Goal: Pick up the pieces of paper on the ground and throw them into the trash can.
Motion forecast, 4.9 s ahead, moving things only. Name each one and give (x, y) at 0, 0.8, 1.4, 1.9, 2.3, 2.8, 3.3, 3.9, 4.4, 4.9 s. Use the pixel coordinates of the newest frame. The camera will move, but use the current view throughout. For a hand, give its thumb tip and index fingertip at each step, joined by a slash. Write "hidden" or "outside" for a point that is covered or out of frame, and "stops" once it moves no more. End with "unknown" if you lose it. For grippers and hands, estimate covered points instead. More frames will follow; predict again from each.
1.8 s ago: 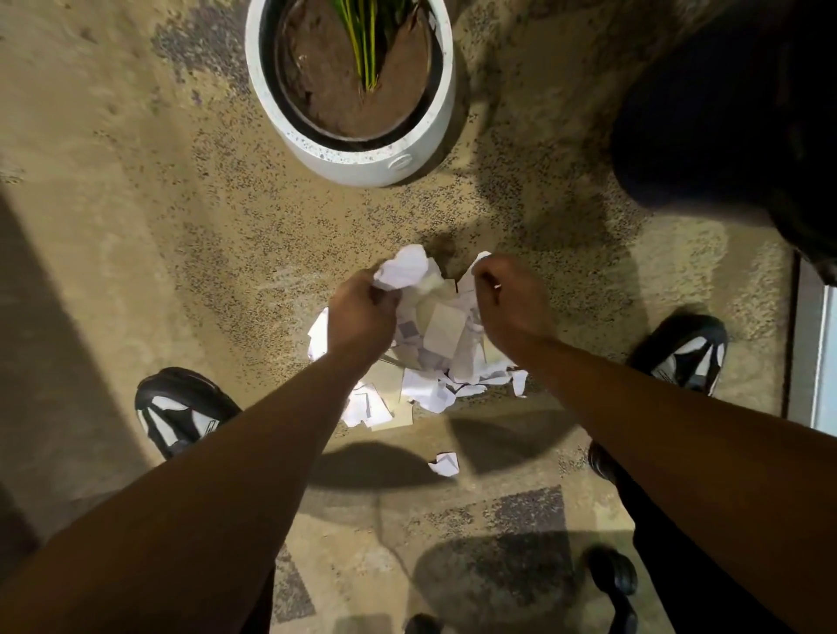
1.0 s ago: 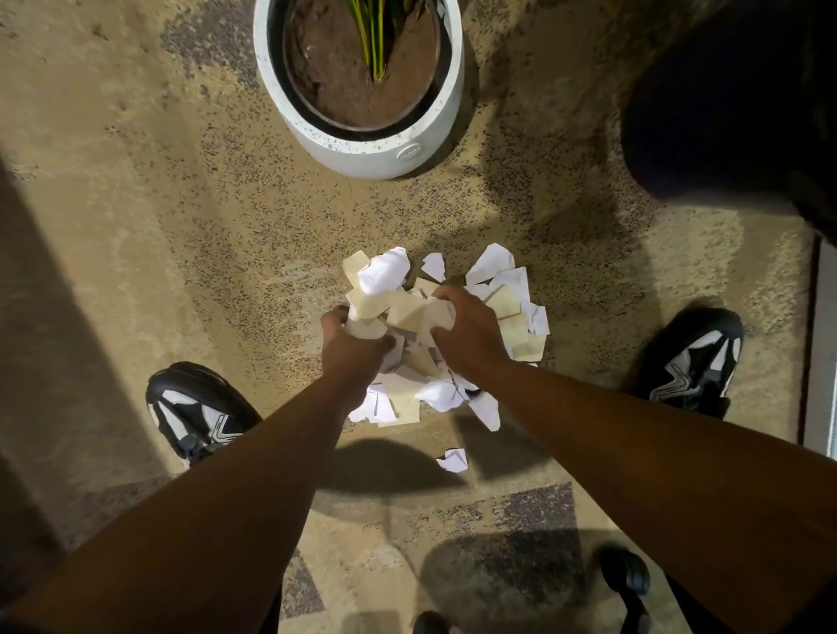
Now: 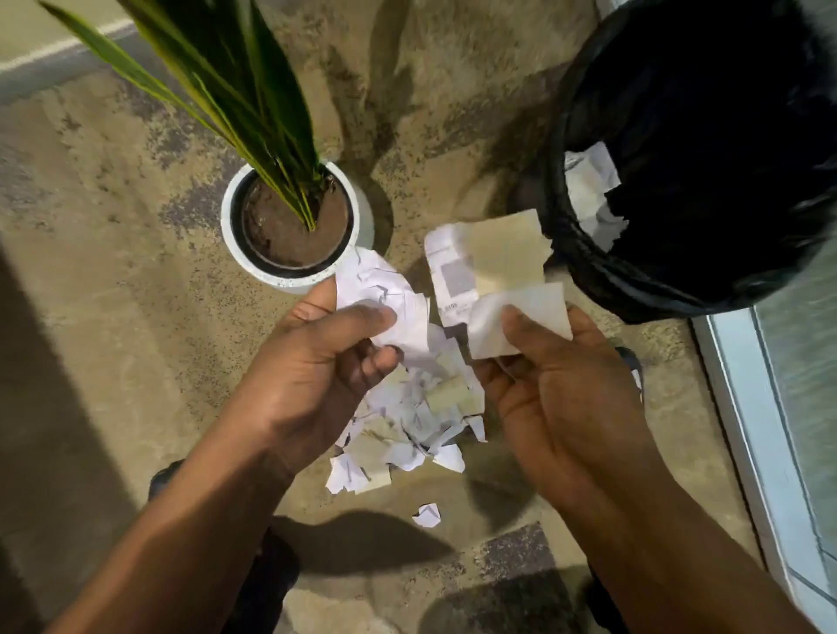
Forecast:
bunch of white paper scraps: (383, 301) (728, 150) hidden hidden hidden hidden hidden hidden hidden hidden
bunch of beige and white paper scraps: (497, 277) (825, 161) (685, 143) hidden hidden hidden hidden hidden hidden hidden
bunch of beige and white paper scraps: hidden hidden hidden hidden (344, 345) (338, 361) (331, 381) (345, 390) (329, 391) (357, 379)
bunch of beige and white paper scraps: hidden hidden hidden hidden (398, 343) (371, 351) (383, 335) (343, 340) (376, 334) (371, 347)
left hand: (398, 320)/(393, 275) (729, 99)/(744, 81) (625, 166)/(652, 127) (356, 367)/(360, 347) (330, 381)/(314, 348) (342, 360)/(320, 348) (327, 389)/(328, 388) (350, 408)/(347, 404) (325, 395)/(322, 381) (346, 390)/(354, 364)
right hand: (505, 313)/(518, 284) (812, 191)/outside (723, 189)/(724, 164) (453, 347)/(449, 333) (406, 385)/(417, 353) (372, 368)/(385, 340) (382, 342)/(384, 326) (355, 338)/(355, 334) (384, 344)/(384, 320) (392, 355)/(376, 332)

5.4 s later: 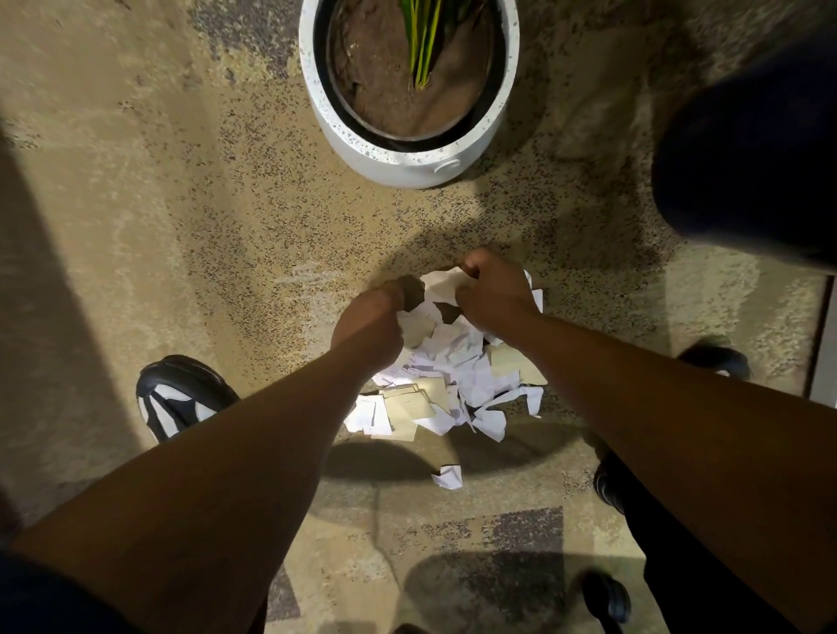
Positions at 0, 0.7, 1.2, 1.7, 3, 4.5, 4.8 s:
bunch of beige and white paper scraps: (417, 323) (647, 211) outside outside hidden hidden hidden
bunch of beige and white paper scraps: (446, 285) (814, 295) outside outside hidden hidden hidden
bunch of white paper scraps: hidden hidden hidden hidden hidden (406, 329) (429, 338)
bunch of beige and white paper scraps: hidden hidden hidden hidden hidden (482, 288) (442, 282)
left hand: (389, 322)/(402, 314) (666, 203)/(667, 141) outside outside (421, 385)/(417, 342) (404, 315)/(405, 317) (440, 321)/(430, 321)
right hand: (472, 288)/(464, 284) (785, 292)/(799, 274) outside outside (466, 394)/(493, 327) (474, 297)/(478, 297) (446, 300)/(440, 283)

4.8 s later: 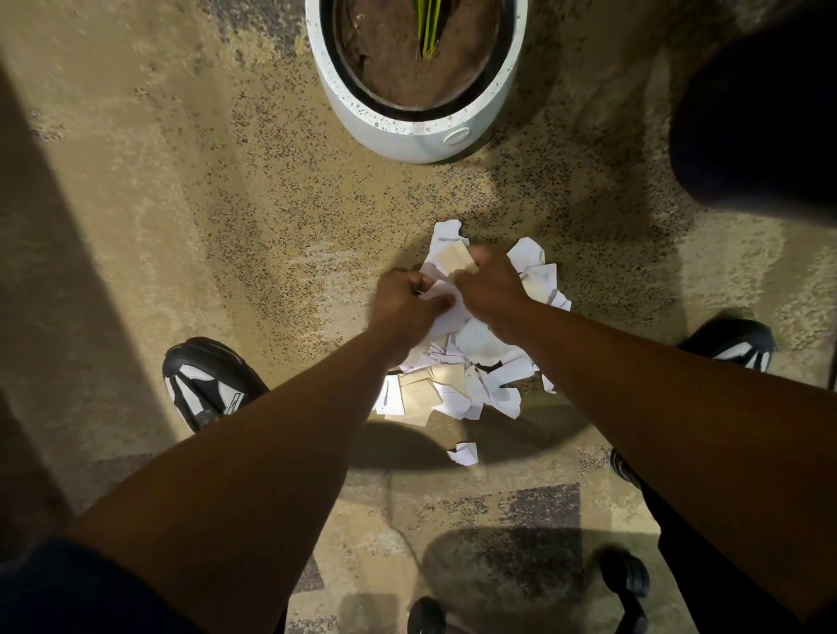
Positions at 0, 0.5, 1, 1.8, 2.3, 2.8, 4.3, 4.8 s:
bunch of white paper scraps: (442, 314) (443, 315) (427, 280) (485, 238) outside outside hidden hidden
bunch of beige and white paper scraps: (454, 258) (440, 259) (466, 249) (625, 195) outside outside hidden hidden
left hand: (452, 297)/(442, 297) (447, 302)/(440, 296) (427, 265)/(421, 257) (487, 217)/(479, 200) outside outside (438, 299)/(409, 264) (420, 296)/(408, 251)
right hand: (458, 275)/(452, 259) (432, 279)/(439, 271) (469, 265)/(468, 254) (622, 220)/(635, 190) outside outside (520, 290)/(554, 239) (510, 304)/(521, 264)

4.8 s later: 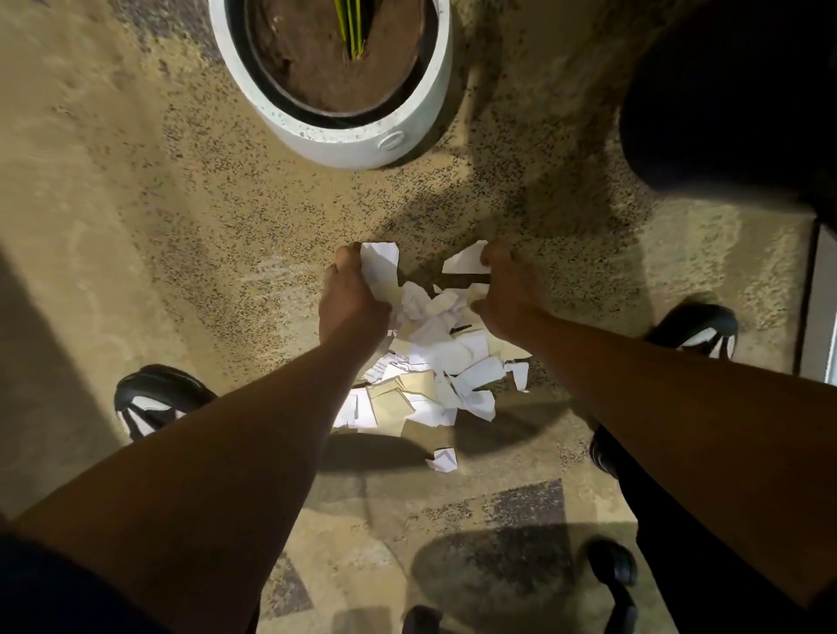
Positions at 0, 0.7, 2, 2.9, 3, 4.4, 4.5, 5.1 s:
handful of torn paper scraps: (425, 281) (419, 265) (420, 298) (417, 322) (429, 315) (783, 125) (792, 119) (829, 45)
left hand: (379, 307)/(364, 260) (382, 256)/(383, 245) (401, 297)/(399, 289) (402, 309)/(414, 307) (404, 300)/(415, 298) outside outside outside
right hand: (474, 307)/(482, 265) (462, 282)/(450, 249) (453, 301)/(444, 277) (424, 330)/(426, 297) (446, 321)/(446, 286) outside outside outside

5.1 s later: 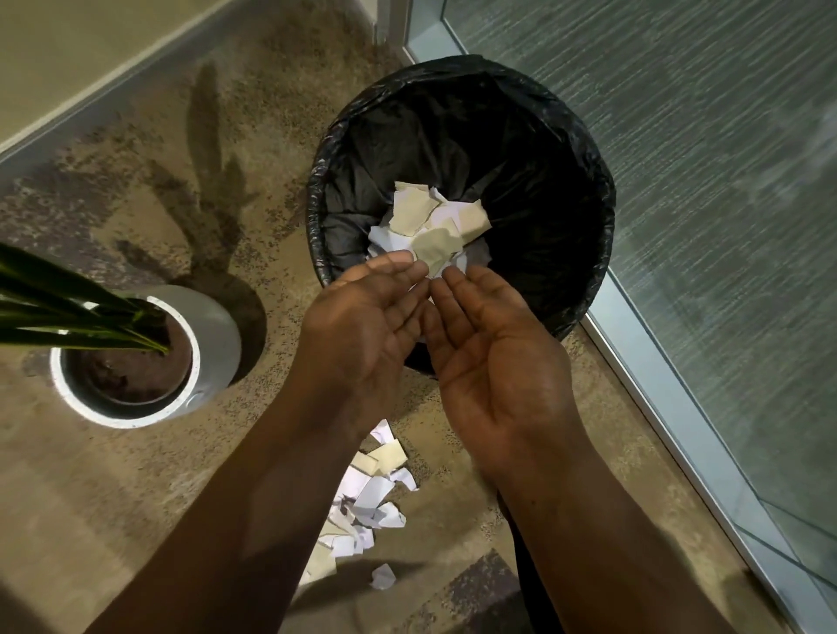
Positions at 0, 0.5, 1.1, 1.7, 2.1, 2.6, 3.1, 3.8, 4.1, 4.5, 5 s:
handful of white paper scraps: hidden hidden (281, 463) (299, 448) (291, 459) (306, 486) (325, 479) (324, 475) (327, 481) (327, 449) (339, 452)
left hand: (394, 285)/(409, 261) (268, 426)/(280, 412) (254, 477)/(239, 436) (298, 464)/(287, 430) (298, 478)/(275, 440) (311, 497)/(296, 469) (296, 512)/(298, 496) (328, 515)/(317, 496) (307, 514)/(306, 498) (300, 492)/(294, 449) (300, 475)/(308, 458)
right hand: (453, 297)/(455, 266) (318, 452)/(298, 420) (373, 375)/(386, 341) (314, 449)/(310, 439) (295, 471)/(287, 433) (314, 485)/(305, 470) (360, 445)/(360, 441) (325, 502)/(326, 487) (330, 476)/(329, 463) (339, 472)/(323, 421) (332, 463)/(326, 454)

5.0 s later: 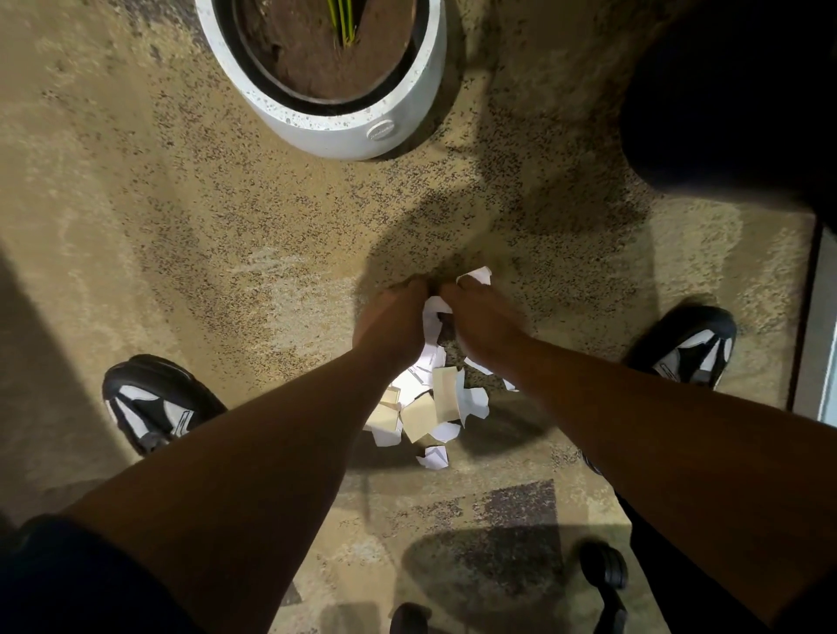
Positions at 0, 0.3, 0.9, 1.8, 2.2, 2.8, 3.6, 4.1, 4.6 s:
handful of white paper scraps: (442, 311) (431, 319) (434, 309) outside outside outside outside hidden hidden
handful of torn paper scraps: (418, 400) (418, 400) (418, 400) (418, 400) (418, 400) (418, 400) (418, 400) (420, 375) (418, 365)
left hand: (414, 313)/(428, 298) (391, 331)/(394, 315) (415, 316)/(410, 310) outside outside outside outside (391, 377)/(372, 354) (392, 418)/(345, 391)
right hand: (448, 317)/(442, 305) (476, 297)/(482, 267) (456, 284)/(464, 283) outside unknown

